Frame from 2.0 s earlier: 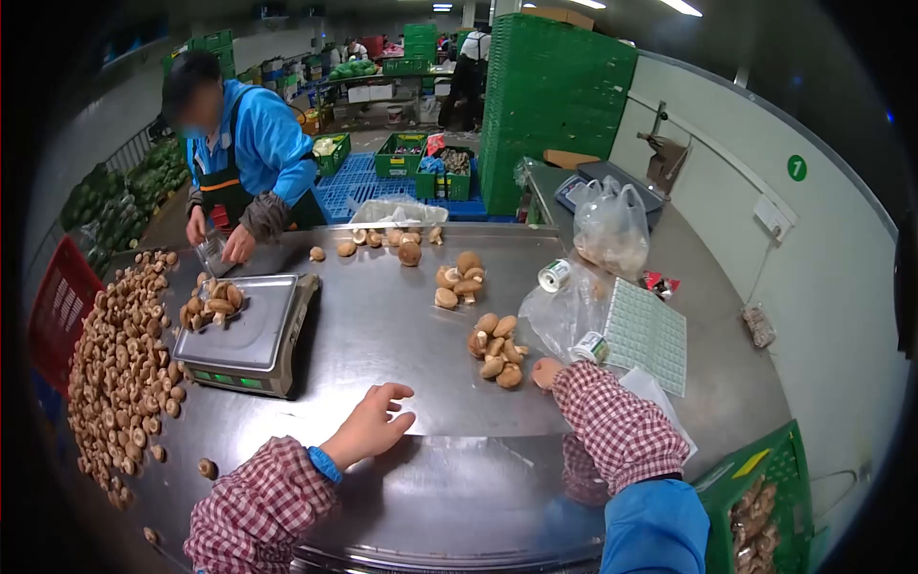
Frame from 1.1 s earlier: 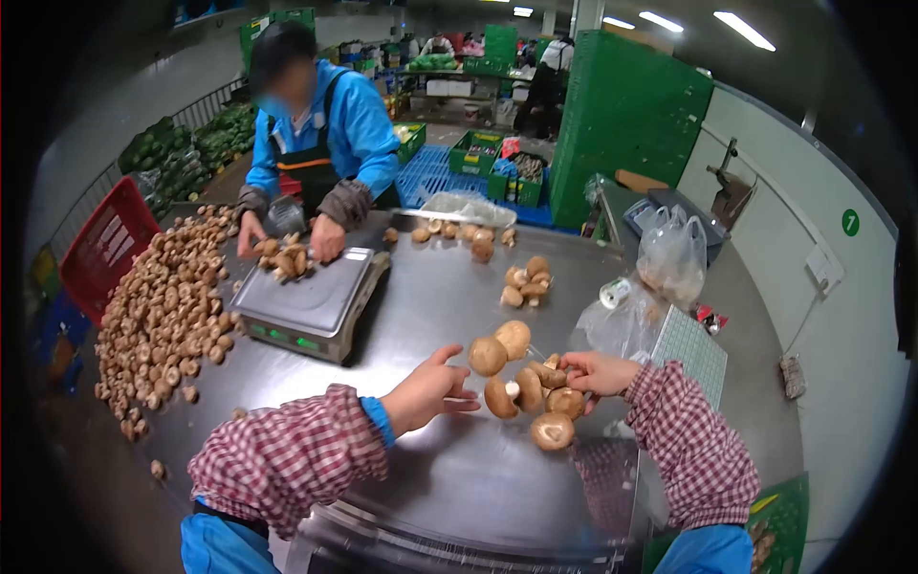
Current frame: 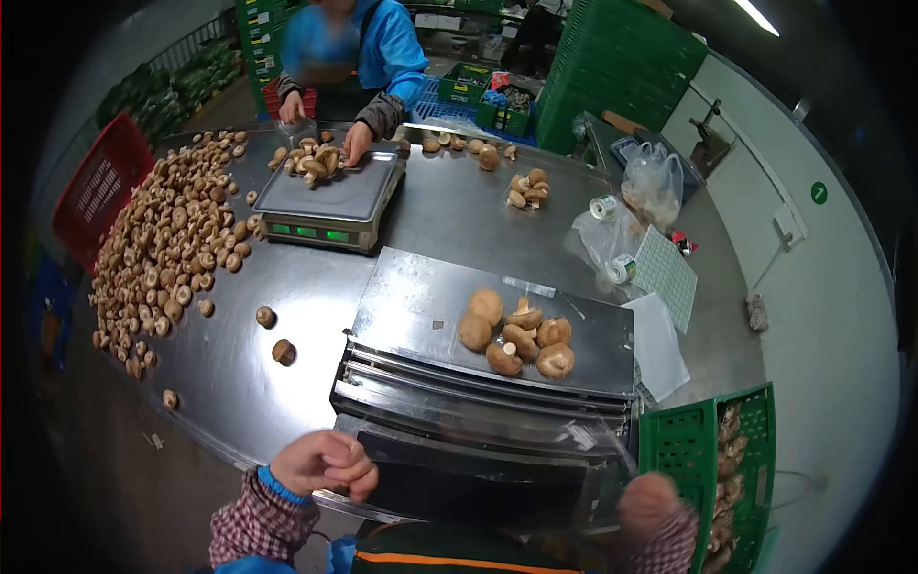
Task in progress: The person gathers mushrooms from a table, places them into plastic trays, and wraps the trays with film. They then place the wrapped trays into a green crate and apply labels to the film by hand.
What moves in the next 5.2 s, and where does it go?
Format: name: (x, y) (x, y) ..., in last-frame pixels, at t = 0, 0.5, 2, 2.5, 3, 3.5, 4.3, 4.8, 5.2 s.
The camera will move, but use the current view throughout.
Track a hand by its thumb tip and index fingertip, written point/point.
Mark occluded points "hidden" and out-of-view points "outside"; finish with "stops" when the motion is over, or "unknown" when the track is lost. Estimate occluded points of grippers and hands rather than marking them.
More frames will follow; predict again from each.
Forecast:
clear tray of mushrooms: (516, 336) (514, 339) (480, 569) (750, 532) (703, 478) hidden hidden hidden hidden
clear tray of mushrooms: (310, 161) (310, 161) (310, 161) (366, 243) (375, 251) (532, 334) (508, 314) (524, 338) (524, 338)
left hand: (329, 428)/(333, 453) (477, 289)/(486, 296) (469, 548)/(495, 545) (456, 229)/(457, 200) (398, 258)/(407, 238) (543, 338)/(542, 300) (478, 299)/(466, 261) (468, 364)/(452, 312) (412, 413)/(402, 421)
right hand: (648, 458)/(656, 478) (551, 310)/(537, 309) outside/(497, 552) (783, 518)/(780, 509) (681, 485)/(704, 464) (729, 425)/(735, 404) (533, 335)/(554, 303) (594, 378)/(616, 353) (593, 442)/(602, 458)

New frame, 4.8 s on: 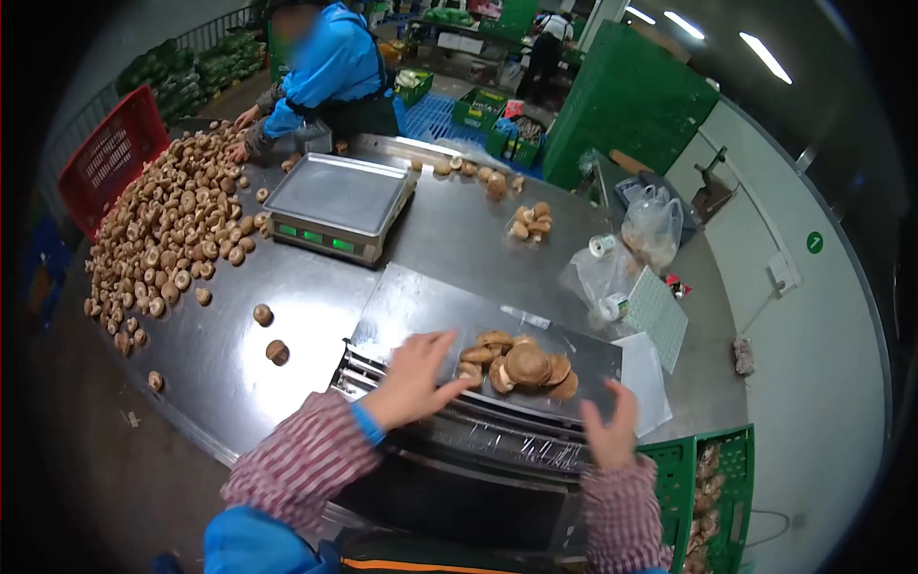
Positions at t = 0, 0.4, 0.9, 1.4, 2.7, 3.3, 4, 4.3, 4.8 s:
clear tray of mushrooms: (518, 366) (518, 366) (518, 366) (509, 402) (420, 551) outside outside (685, 573) outside
left hand: (463, 383)/(453, 332) (404, 425)/(393, 431) (490, 296)/(498, 304) (469, 346)/(473, 373) (343, 521)/(348, 529) (442, 558)/(464, 530) (627, 543)/(643, 527) (603, 516)/(616, 507) (664, 544)/(694, 511)
right hand: (581, 407)/(604, 385) (575, 468)/(582, 484) (559, 325)/(550, 322) (562, 371)/(543, 376) (500, 561)/(496, 562) outside outside outside/(696, 564) outside/(681, 547)

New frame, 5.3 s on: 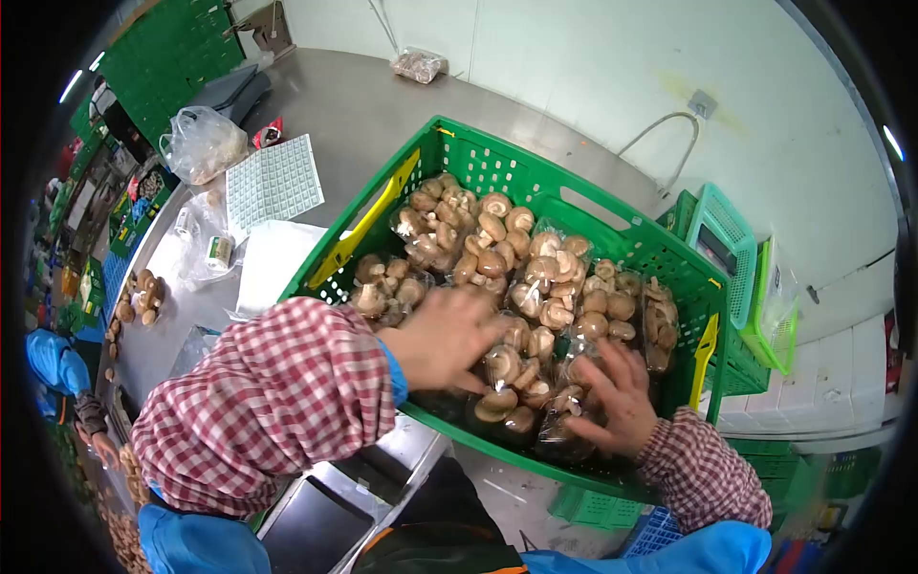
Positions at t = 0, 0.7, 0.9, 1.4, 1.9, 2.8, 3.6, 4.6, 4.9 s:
clear tray of mushrooms: (577, 402) (601, 415) (601, 415) (607, 407) (595, 411) stops
left hand: (470, 391)/(513, 319) (586, 395)/(618, 354) (607, 356)/(630, 317) (596, 441)/(637, 413) (600, 406)/(633, 370) (430, 268)/(426, 223) (234, 566)/(236, 570) (175, 541)/(144, 527) (206, 536)/(209, 543)
right hand: (573, 427)/(586, 361) (649, 367)/(673, 306) (639, 372)/(662, 309) (656, 350)/(670, 293) (635, 368)/(652, 309) (616, 329)/(644, 285) (165, 518)/(142, 498) (189, 465)/(191, 437) (242, 471)/(257, 464)

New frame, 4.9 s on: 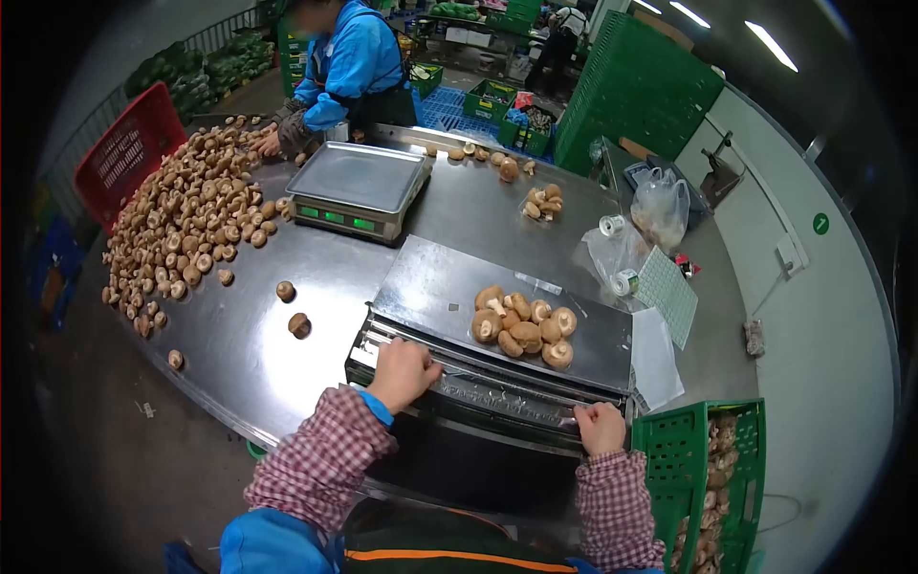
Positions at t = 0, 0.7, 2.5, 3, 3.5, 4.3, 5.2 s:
clear tray of mushrooms: (522, 326) (522, 327) (437, 520) (522, 548) outside hidden hidden
white-backed sheet of labels: (654, 357) (654, 357) (654, 357) (654, 357) (654, 357) (658, 356) (649, 491)
left hand: (438, 367)/(421, 368) (497, 286)/(501, 287) (338, 472)/(345, 483) (546, 528)/(555, 519) (675, 529)/(686, 524) (634, 339)/(631, 337) (655, 504)/(716, 437)
right hand: (574, 409)/(586, 420) (563, 312)/(554, 306) (529, 542)/(524, 548) (590, 540)/(586, 522) (712, 566)/outside (750, 521)/(752, 515) (680, 514)/(687, 486)

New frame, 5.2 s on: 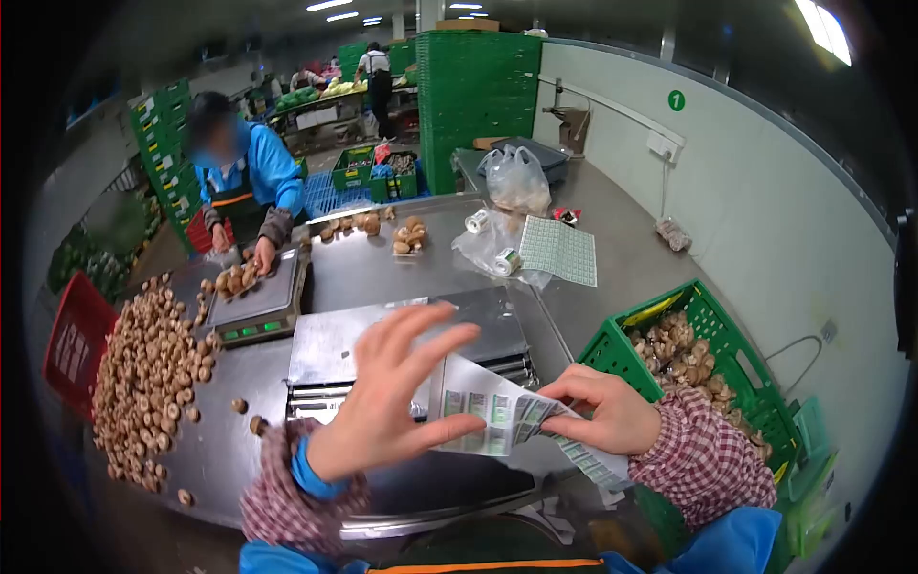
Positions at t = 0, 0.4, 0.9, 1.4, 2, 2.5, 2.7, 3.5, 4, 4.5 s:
white-backed sheet of labels: (516, 419) (515, 481) (458, 512) (442, 507) (503, 476) (622, 466) (647, 485) (714, 459) (725, 461) (712, 491)
left hand: (468, 422)/(458, 338) (429, 471)/(440, 388) (387, 466)/(384, 451) (401, 458)/(393, 454) (482, 440)/(474, 448) (519, 486)/(503, 494) (523, 501)/(500, 507) (680, 438)/(675, 439) (703, 442)/(693, 454) (720, 543)/(734, 504)
right hand: (553, 428)/(541, 399) (551, 487)/(537, 452) (511, 510)/(498, 459) (476, 492)/(471, 442) (543, 460)/(533, 449) (650, 345)/(660, 331) (673, 366)/(673, 364) (734, 420)/(733, 407) (748, 441)/(752, 432) (752, 483)/(754, 467)

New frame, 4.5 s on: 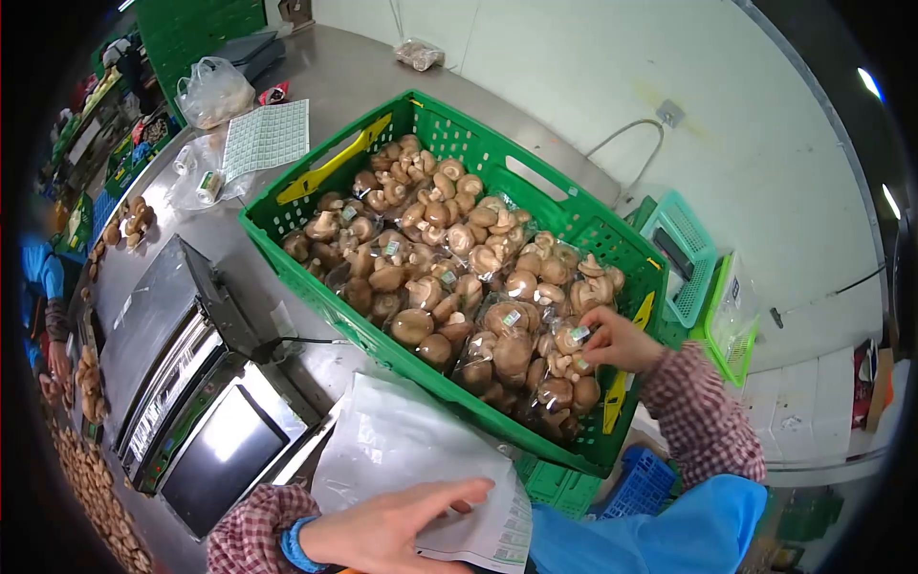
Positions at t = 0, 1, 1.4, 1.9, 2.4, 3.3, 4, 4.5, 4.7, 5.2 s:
white-backed sheet of labels: (419, 466) (362, 496) (315, 501) (232, 508) (176, 503) (211, 549) (193, 533) (230, 427) (231, 396) (221, 328)
left hand: (468, 554)/(488, 478) (252, 518)/(242, 500) (180, 529)/(172, 505) (172, 540)/(105, 481) (217, 503)/(180, 462) (198, 529)/(200, 511) (187, 509)/(192, 495) (228, 406)/(233, 408) (214, 374)/(217, 374) (190, 319)/(206, 302)
right hand: (586, 358)/(582, 330) (594, 297)/(590, 304) (586, 253)/(585, 225) (289, 475)/(250, 475) (248, 504)/(209, 440) (207, 511)/(202, 477) (211, 502)/(202, 488) (354, 317)/(339, 285) (554, 232)/(561, 205) (494, 191)/(499, 176)

